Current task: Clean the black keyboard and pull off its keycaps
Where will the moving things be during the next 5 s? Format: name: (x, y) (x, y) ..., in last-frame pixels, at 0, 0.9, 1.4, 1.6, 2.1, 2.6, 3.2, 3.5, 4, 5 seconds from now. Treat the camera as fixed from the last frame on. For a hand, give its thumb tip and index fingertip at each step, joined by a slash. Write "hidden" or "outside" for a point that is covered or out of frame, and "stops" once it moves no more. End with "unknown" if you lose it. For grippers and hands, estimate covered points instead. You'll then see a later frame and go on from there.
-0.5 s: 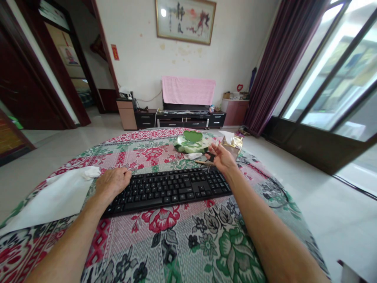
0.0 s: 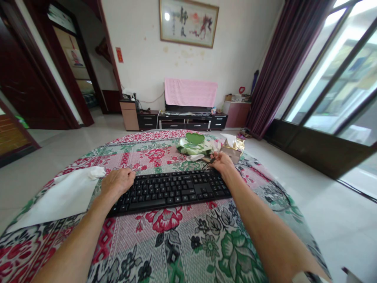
small black keycap puller: (211, 160) (186, 159) (169, 166) (168, 168) (195, 152) (196, 159) (196, 160) (196, 160) (194, 153) (187, 145)
left hand: (133, 172)/(131, 178) (165, 173)/(166, 170) (163, 178)/(170, 179) (163, 178)/(168, 181) (166, 172)/(169, 169) (181, 179)/(177, 177) (185, 192)/(180, 172) (182, 211)/(183, 172) (180, 207)/(180, 171) (180, 207)/(180, 171)
right hand: (216, 154)/(218, 151) (195, 147)/(196, 146) (172, 162)/(171, 157) (168, 168)/(166, 164) (190, 156)/(188, 154) (195, 165)/(191, 162) (192, 165)/(192, 163) (191, 165)/(191, 163) (189, 157)/(189, 158) (186, 147)/(187, 148)

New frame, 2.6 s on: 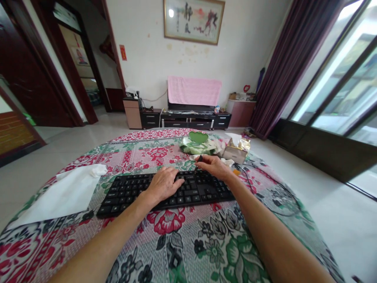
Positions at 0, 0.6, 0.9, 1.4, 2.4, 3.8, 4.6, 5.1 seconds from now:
small black keycap puller: (200, 159) (199, 160) (200, 159) (197, 153) (191, 144) hidden hidden hidden
left hand: (184, 180)/(180, 177) (188, 193)/(183, 172) (185, 213)/(186, 172) (182, 209)/(183, 171) (182, 209)/(183, 171) (196, 182)/(188, 164) stops
right hand: (199, 165)/(194, 162) (196, 165)/(195, 163) (195, 165)/(195, 163) (193, 156)/(193, 158) (189, 146)/(191, 147) (198, 145)/(197, 144) (209, 135)/(208, 131) (202, 143)/(202, 145)

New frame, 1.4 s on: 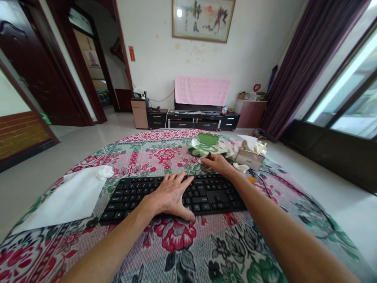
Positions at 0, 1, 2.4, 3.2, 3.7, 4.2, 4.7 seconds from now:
small black keycap puller: (208, 156) (200, 146) hidden hidden hidden hidden hidden
left hand: (193, 221)/(193, 177) (193, 221)/(193, 177) (208, 191)/(198, 169) (208, 191)/(197, 169) (208, 191)/(197, 170) stops
right hand: (203, 161)/(202, 162) (198, 149)/(200, 150) (207, 148)/(207, 147) (220, 137)/(218, 133) (212, 146)/(212, 148) (209, 152)/(208, 149) (213, 157)/(210, 153)

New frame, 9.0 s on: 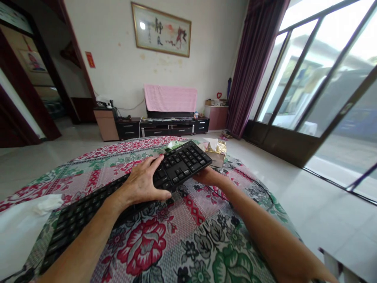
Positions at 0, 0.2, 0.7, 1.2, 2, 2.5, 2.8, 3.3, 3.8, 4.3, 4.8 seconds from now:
black keyboard: (140, 191) (139, 193) (138, 193) (139, 198) (137, 203) (142, 201) (142, 203) (142, 202) (140, 204) (141, 202) (144, 200)
small crumpled white wipe: hidden hidden (221, 174) (221, 174) (220, 177) (202, 155) (196, 156) (197, 158) stops
left hand: (168, 194)/(164, 157) (168, 193)/(164, 159) (167, 193)/(163, 160) (170, 198)/(166, 166) (172, 209)/(170, 175) (175, 212)/(174, 176) (175, 212)/(174, 177) (175, 212)/(174, 177) (174, 211)/(173, 177) (172, 212)/(171, 177) (175, 209)/(173, 175)

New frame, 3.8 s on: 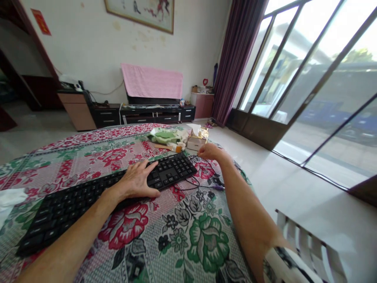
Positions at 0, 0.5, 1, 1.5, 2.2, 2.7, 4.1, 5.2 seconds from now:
black keyboard: (121, 189) (121, 187) (124, 184) (123, 183) (128, 184) (138, 183) (131, 189) (131, 189)
left hand: (156, 192)/(156, 162) (155, 193)/(154, 162) (157, 190)/(155, 160) (156, 187)/(152, 159) (152, 184)/(150, 157) (120, 176)/(120, 173) (139, 210)/(142, 166) (140, 208)/(143, 166)
right hand: (201, 154)/(200, 157) (197, 159)/(194, 158) (197, 160)/(192, 160) (200, 162)/(194, 164) (167, 153)/(167, 161) (171, 156)/(168, 160) (153, 143)/(154, 145) (157, 136)/(157, 137)

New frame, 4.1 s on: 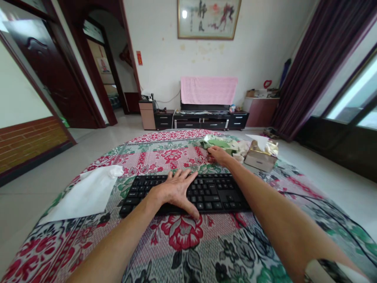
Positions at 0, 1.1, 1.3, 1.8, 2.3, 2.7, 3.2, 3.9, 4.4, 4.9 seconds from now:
black keyboard: (188, 193) (188, 193) (188, 193) (188, 193) (188, 193) (188, 193) (188, 191) (183, 192) (186, 187) (182, 184)
green wet wipes pack: (219, 145) (223, 143) (224, 142) (224, 141) stops
left hand: (195, 219)/(198, 173) (196, 217)/(198, 172) (196, 217)/(198, 173) (197, 218)/(198, 173) (196, 219)/(197, 173) (196, 219)/(198, 173) (199, 217)/(198, 173) (205, 220)/(204, 174) (205, 211)/(206, 170) (200, 206)/(199, 168)
right hand: (206, 151)/(208, 153) (211, 144)/(211, 145) (212, 143)/(213, 144) (214, 143)/(214, 144) (215, 149)/(217, 149) (216, 149)/(217, 150) (215, 151)/(219, 153) (222, 155)/(225, 151) (221, 153)/(222, 151) (216, 161)/(216, 160)

